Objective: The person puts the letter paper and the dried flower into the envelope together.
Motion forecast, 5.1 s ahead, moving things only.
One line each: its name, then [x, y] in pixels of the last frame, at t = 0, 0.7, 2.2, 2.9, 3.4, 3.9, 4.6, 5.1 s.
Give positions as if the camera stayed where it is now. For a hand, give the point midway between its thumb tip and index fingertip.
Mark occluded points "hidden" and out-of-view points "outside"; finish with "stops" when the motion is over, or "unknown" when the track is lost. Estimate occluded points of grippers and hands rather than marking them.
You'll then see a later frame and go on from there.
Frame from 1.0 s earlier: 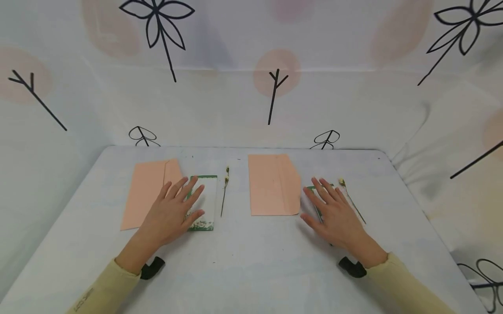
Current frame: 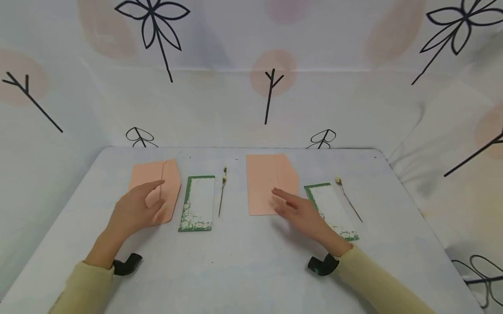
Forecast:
right hand: [281, 200] [243, 198] [170, 203] [170, 211] unknown

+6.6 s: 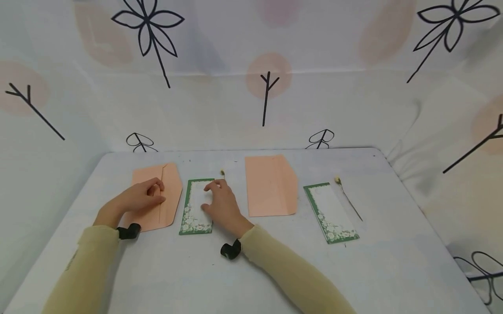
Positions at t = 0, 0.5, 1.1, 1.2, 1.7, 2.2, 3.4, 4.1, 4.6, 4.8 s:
green-bordered letter paper: [198, 206] [196, 207] [195, 207] [197, 206] [202, 203] [208, 200] [181, 191] [176, 192] [172, 193] [172, 194]
right hand: [209, 198] [202, 202] [201, 205] [203, 204] [214, 197] [221, 193] [194, 189] [189, 190] [186, 192] [186, 193]

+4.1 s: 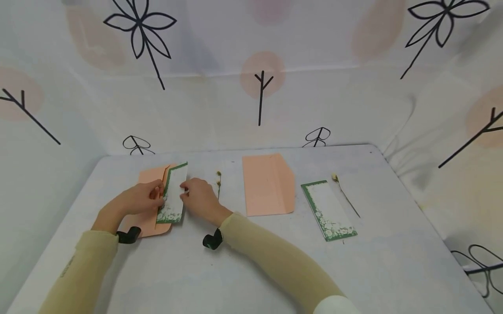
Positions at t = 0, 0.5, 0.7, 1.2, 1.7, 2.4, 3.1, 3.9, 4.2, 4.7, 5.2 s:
green-bordered letter paper: [173, 194] [169, 195] [169, 196] [168, 198] [167, 200] [164, 201] [165, 202] hidden hidden hidden hidden
left hand: [167, 199] [166, 200] [165, 200] [167, 200] [167, 201] [169, 201] [170, 200] [171, 201] [171, 202] [177, 204] [177, 205]
right hand: [186, 191] [183, 193] [183, 194] [181, 195] [183, 197] [174, 200] [174, 197] [176, 200] [176, 201] [178, 203] [180, 204]

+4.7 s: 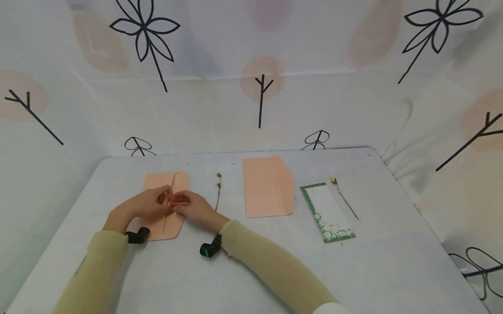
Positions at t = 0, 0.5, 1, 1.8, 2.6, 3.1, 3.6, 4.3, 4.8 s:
right hand: [178, 203] [180, 204] [190, 200] [218, 194] [221, 196] [222, 197] [221, 197] [221, 195] [218, 193]

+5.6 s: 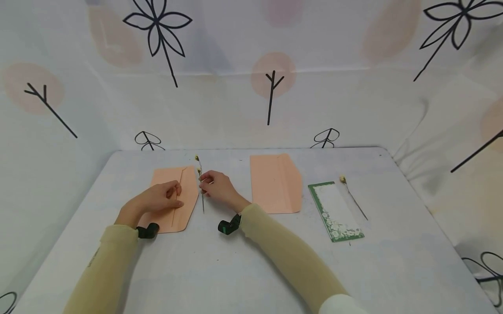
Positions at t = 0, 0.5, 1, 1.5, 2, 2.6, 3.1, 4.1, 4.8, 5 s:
dried flower with two buds: [201, 183] [184, 184] [182, 186] [181, 187] [181, 187] [181, 190] [181, 191] [182, 192] [178, 193] [177, 194]
left hand: [187, 200] [187, 200] [185, 199] [183, 199] [182, 199] [177, 194] stops
right hand: [206, 184] [190, 185] [189, 185] [188, 186] [188, 185] [188, 186] [187, 189] [188, 190] [185, 192] [184, 192]

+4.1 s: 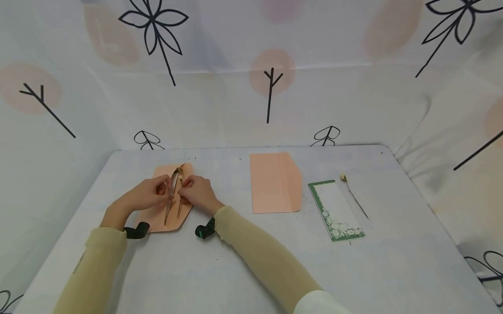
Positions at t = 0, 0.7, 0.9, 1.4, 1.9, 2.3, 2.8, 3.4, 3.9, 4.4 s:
dried flower with two buds: [182, 192] [177, 193] [176, 194] [173, 198] [170, 199] hidden hidden hidden hidden hidden
right hand: [187, 190] [184, 191] [183, 191] [180, 194] [177, 194] [180, 191] [181, 188] [185, 189] stops

